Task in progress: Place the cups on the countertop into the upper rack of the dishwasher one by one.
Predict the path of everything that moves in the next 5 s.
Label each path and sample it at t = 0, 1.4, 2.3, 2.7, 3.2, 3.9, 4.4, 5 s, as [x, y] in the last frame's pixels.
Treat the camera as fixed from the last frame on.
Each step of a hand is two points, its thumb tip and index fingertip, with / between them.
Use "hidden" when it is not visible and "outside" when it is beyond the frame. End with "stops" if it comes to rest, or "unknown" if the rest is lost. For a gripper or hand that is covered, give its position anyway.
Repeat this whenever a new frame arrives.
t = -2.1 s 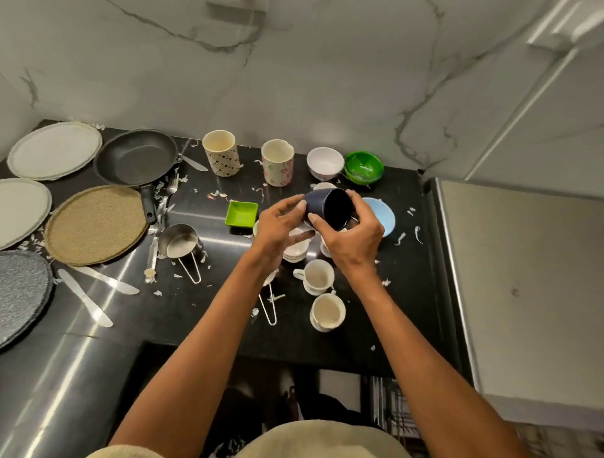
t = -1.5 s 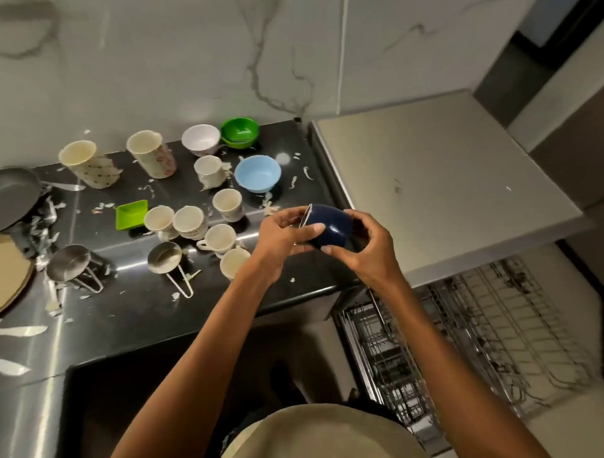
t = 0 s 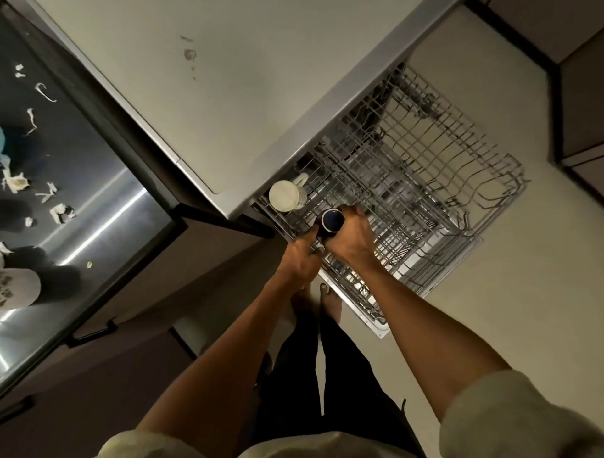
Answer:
dark blue cup: [331, 222] [307, 225] stops
left hand: [322, 248]/[323, 229] [305, 242]/[308, 222] [304, 241]/[298, 217] [297, 249]/[295, 218] [242, 252]/[224, 207] outside outside outside
right hand: [317, 237]/[339, 211] [301, 207]/[307, 220] [314, 233]/[307, 214] [312, 247]/[318, 210] [243, 246]/[236, 198] outside outside outside

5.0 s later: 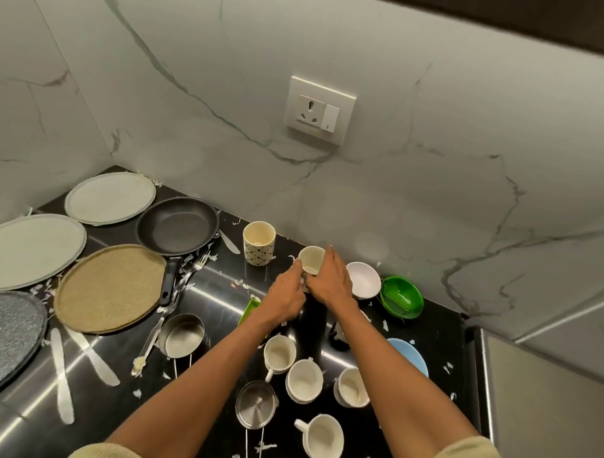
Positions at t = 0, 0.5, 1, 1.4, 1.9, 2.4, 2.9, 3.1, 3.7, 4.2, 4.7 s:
white mug with red flowers: [311, 262] [316, 273] [342, 302] [412, 392] outside outside outside outside outside outside outside
left hand: [299, 286]/[303, 261] [299, 292]/[305, 265] [325, 310]/[323, 282] [398, 405]/[393, 364] outside outside outside outside outside outside outside
right hand: [303, 269]/[332, 246] [304, 274]/[329, 265] [352, 317]/[360, 301] [434, 437]/[424, 392] outside outside outside outside outside outside outside

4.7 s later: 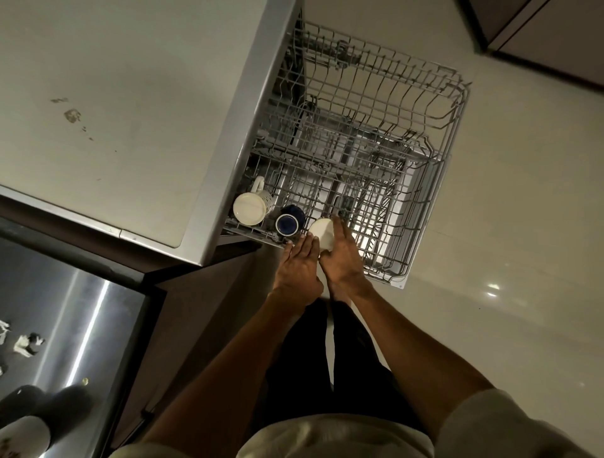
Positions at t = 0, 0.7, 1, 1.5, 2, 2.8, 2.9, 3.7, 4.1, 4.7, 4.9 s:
left hand: [322, 274]/[313, 235] [317, 262]/[300, 224] [268, 283]/[244, 244] [25, 446]/outside outside outside outside outside outside outside outside
right hand: [320, 251]/[338, 215] [314, 247]/[320, 211] [257, 265]/[252, 222] [27, 410]/outside outside outside outside outside outside outside outside

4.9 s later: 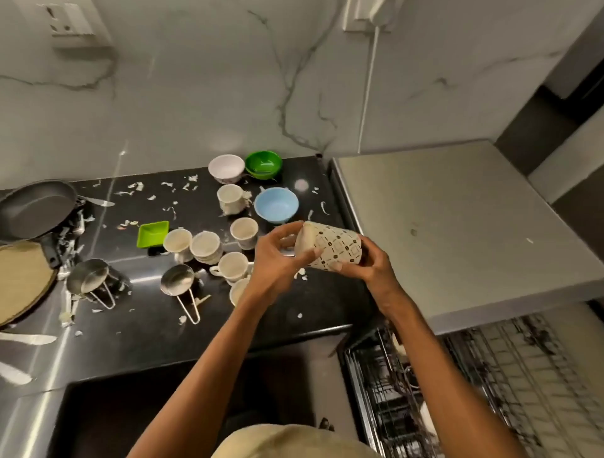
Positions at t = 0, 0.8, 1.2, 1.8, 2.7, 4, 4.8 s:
cream mug with black lattice pattern: [329, 247] [481, 375] [479, 447] outside outside stops
left hand: [320, 250]/[306, 228] [491, 409]/[500, 357] outside/[492, 431] [435, 455]/[461, 446] [432, 453]/[448, 431] stops
right hand: [334, 268]/[343, 238] [465, 400]/[507, 372] [458, 452]/[510, 451] outside [439, 454]/outside outside/[471, 455] [444, 456]/[476, 457]

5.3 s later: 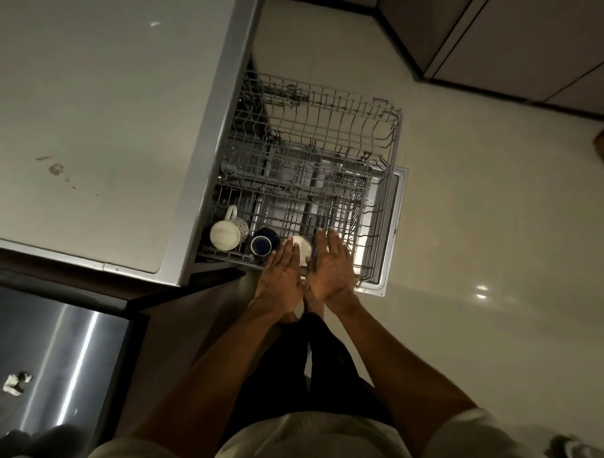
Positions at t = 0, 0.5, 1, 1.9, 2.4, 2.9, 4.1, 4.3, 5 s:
small white cup with colourful print: hidden outside outside outside outside [183, 315] [348, 234] [354, 228] [344, 219]
left hand: [299, 271]/[292, 239] [192, 267]/[160, 229] outside outside outside [158, 340]/[154, 323] [344, 240]/[348, 222] [339, 233]/[345, 216] [327, 237]/[332, 216]
right hand: [307, 255]/[321, 226] [190, 244]/[189, 188] outside outside outside [201, 342]/[183, 296] [337, 244]/[354, 226] [346, 240]/[361, 218] [335, 225]/[349, 212]

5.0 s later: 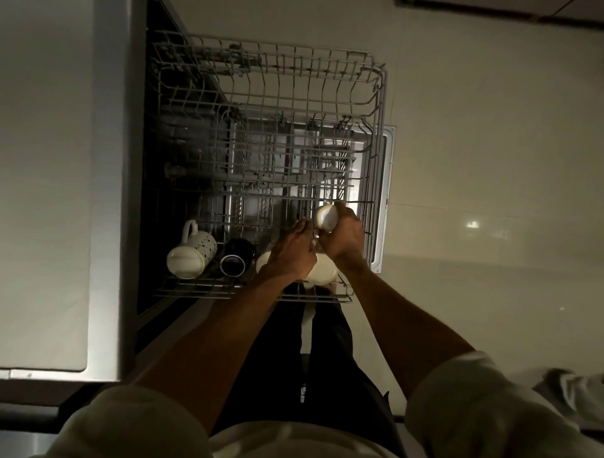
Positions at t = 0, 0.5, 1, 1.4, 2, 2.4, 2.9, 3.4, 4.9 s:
left hand: [308, 247]/[311, 217] [315, 241]/[318, 209] [317, 240]/[312, 207] [318, 243]/[311, 206] [310, 241]/[300, 205] [253, 257]/[229, 213] [57, 391]/outside outside outside
right hand: [317, 228]/[331, 210] [317, 220]/[329, 206] [313, 219]/[331, 205] [315, 224]/[328, 213] [318, 237]/[335, 208] [271, 250]/[272, 204] [57, 360]/[4, 307] outside outside

